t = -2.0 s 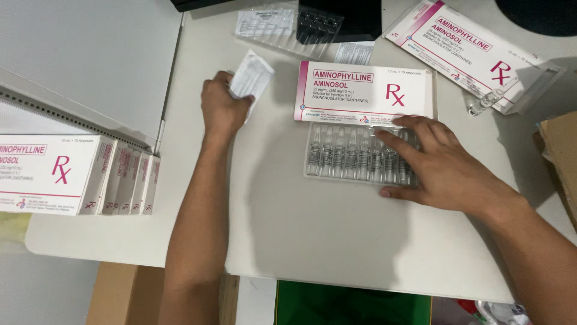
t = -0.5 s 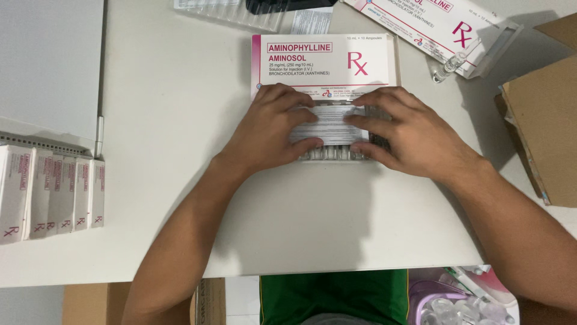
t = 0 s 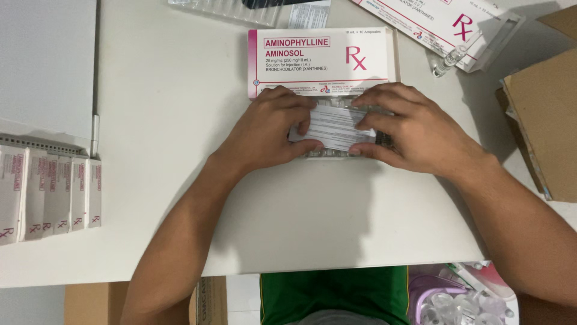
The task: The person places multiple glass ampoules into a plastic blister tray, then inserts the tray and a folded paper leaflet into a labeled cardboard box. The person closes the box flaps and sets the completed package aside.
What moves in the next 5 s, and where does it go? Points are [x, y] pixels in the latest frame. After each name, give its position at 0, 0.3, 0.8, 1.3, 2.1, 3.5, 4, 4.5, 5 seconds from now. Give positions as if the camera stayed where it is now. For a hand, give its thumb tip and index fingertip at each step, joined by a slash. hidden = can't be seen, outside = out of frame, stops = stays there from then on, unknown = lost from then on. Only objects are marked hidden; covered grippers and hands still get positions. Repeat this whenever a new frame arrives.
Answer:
white and pink Aminophylline box: [320, 63] [320, 63] [320, 63] [320, 63] [322, 68] [205, 74] [200, 62] [205, 57] [226, 51]
clear blister tray of glass ampoules: [326, 129] [326, 129] [326, 129] [326, 129] [330, 138] [327, 155] [338, 131] [354, 81] [367, 71]
folded paper leaflet: [332, 127] [334, 133] [336, 134] [337, 136] [332, 147] [336, 165] [347, 140] [362, 92] [372, 85]
left hand: [317, 150]/[297, 138] [321, 138]/[311, 115] [320, 125]/[314, 82] [321, 128]/[314, 85] [320, 121]/[299, 91] [274, 114]/[252, 62] [246, 110]/[250, 65] [264, 90]/[271, 74] [282, 108]/[305, 96]
right hand: [357, 151]/[363, 127] [357, 146]/[354, 110] [346, 178]/[330, 119] [348, 181]/[327, 120] [347, 202]/[320, 130] [359, 197]/[323, 156] [367, 176]/[341, 129] [368, 133]/[362, 82] [376, 126]/[377, 75]

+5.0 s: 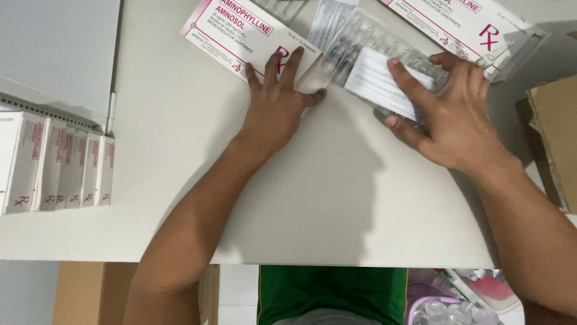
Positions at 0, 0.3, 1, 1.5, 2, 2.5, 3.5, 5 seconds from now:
white and pink Aminophylline box: [251, 41] [250, 42] [254, 46] [252, 49] [256, 53] [254, 57] [252, 59] [246, 111]
clear blister tray of glass ampoules: [385, 70] [369, 103] [363, 106] [364, 106] [363, 104] [363, 102] [361, 101] [348, 117]
folded paper leaflet: [389, 85] [380, 114] [374, 116] [375, 116] [373, 113] [372, 110] [368, 110] [361, 124]
left hand: [297, 101]/[320, 92] [288, 100]/[308, 94] [285, 93]/[287, 80] [286, 96]/[285, 80] [289, 101]/[293, 88] [294, 104]/[292, 95] [299, 110]/[292, 87] [314, 156]/[306, 73]
right hand: [389, 125]/[394, 75] [390, 146]/[377, 101] [384, 149]/[370, 104] [383, 150]/[372, 104] [380, 148]/[371, 100] [377, 146]/[370, 98] [370, 145]/[368, 97] [369, 168]/[354, 113]

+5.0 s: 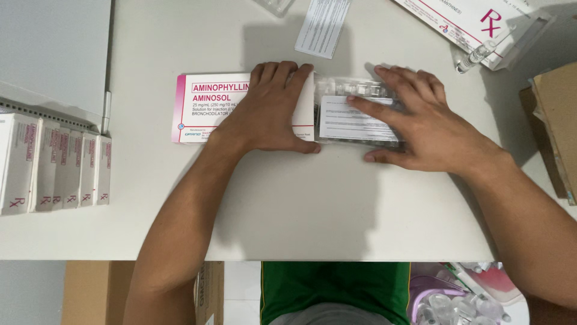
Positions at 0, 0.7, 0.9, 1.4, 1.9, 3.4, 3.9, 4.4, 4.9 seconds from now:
white and pink Aminophylline box: [243, 107] [252, 112] [254, 112] [247, 114] [245, 113] [263, 121] [268, 119] [287, 136] [273, 134]
clear blister tray of glass ampoules: [347, 112] [372, 114] [373, 115] [363, 112] [353, 113] hidden hidden hidden [323, 123]
folded paper leaflet: [361, 119] [359, 121] [360, 121] [354, 116] [340, 117] hidden hidden [361, 123] [352, 121]
left hand: [313, 153]/[304, 68] [322, 158]/[314, 72] [324, 158]/[318, 72] [318, 155]/[310, 70] [317, 156]/[304, 71] [334, 169]/[326, 81] [340, 162]/[332, 76] [363, 173]/[347, 86] [352, 165]/[334, 80]
right hand: [368, 164]/[353, 108] [364, 168]/[347, 125] [360, 168]/[342, 120] [431, 81]/[434, 57] [436, 90]/[430, 57] [360, 163]/[342, 126] [358, 153]/[349, 129] [366, 146]/[366, 145] [383, 123]/[389, 122]

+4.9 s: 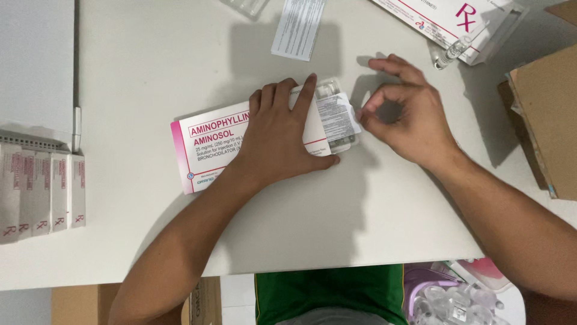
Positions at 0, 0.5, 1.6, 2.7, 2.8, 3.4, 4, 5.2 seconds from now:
white and pink Aminophylline box: [251, 138] [249, 139] [251, 138] [264, 140] [267, 139] [257, 141] [255, 142] [261, 146]
left hand: [335, 164]/[310, 77] [334, 164]/[302, 81] [323, 167]/[301, 80] [331, 166]/[323, 83] [333, 166]/[326, 83] [320, 183]/[326, 96] [317, 192]/[324, 105] [339, 182]/[326, 103]
right hand: [363, 118]/[369, 117] [378, 125]/[341, 124] [376, 127]/[349, 109] [373, 142]/[344, 138] [372, 143]/[344, 136] [360, 121]/[340, 107] [344, 185]/[347, 142] [343, 143]/[339, 104]

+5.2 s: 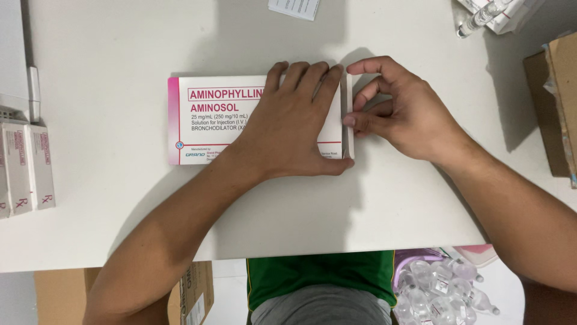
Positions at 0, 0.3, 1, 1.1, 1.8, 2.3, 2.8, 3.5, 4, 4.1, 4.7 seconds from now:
white and pink Aminophylline box: [256, 119] [256, 120] [256, 117] [257, 118] [257, 118] [254, 118] [257, 113] [254, 98] stops
left hand: [343, 163]/[333, 70] [344, 165]/[334, 70] [345, 167]/[331, 69] [344, 167]/[330, 69] [344, 168]/[329, 71] [342, 169]/[329, 71] [333, 174]/[346, 68] [313, 174]/[334, 75] [310, 177]/[337, 77] [310, 178]/[337, 79] [314, 182]/[338, 79]
right hand: [351, 119]/[349, 71] [349, 119]/[346, 73] [347, 118]/[350, 79] [347, 119]/[349, 78] [354, 116]/[347, 71] [352, 118]/[345, 71] [353, 124]/[347, 83] [355, 113]/[358, 90] [352, 110]/[361, 92] [351, 111]/[361, 91] [350, 115]/[353, 87]

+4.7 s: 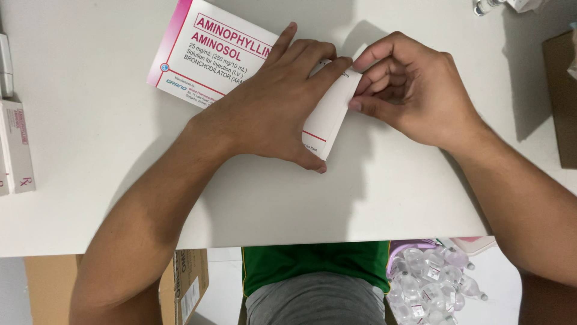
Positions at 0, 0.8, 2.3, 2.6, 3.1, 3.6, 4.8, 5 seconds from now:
white and pink Aminophylline box: [252, 77] [257, 79] [299, 55] [310, 8] outside outside [348, 5] [336, 32]
left hand: [314, 172]/[345, 59] [337, 146]/[324, 14] outside outside outside [283, 14]/outside [284, 3]/outside [281, 32]/outside
right hand: [355, 100]/[360, 69] [372, 78]/[379, 45] [382, 66]/[382, 21] [396, 49]/outside [423, 10]/outside [408, 16]/outside [427, 3]/outside [389, 69]/outside

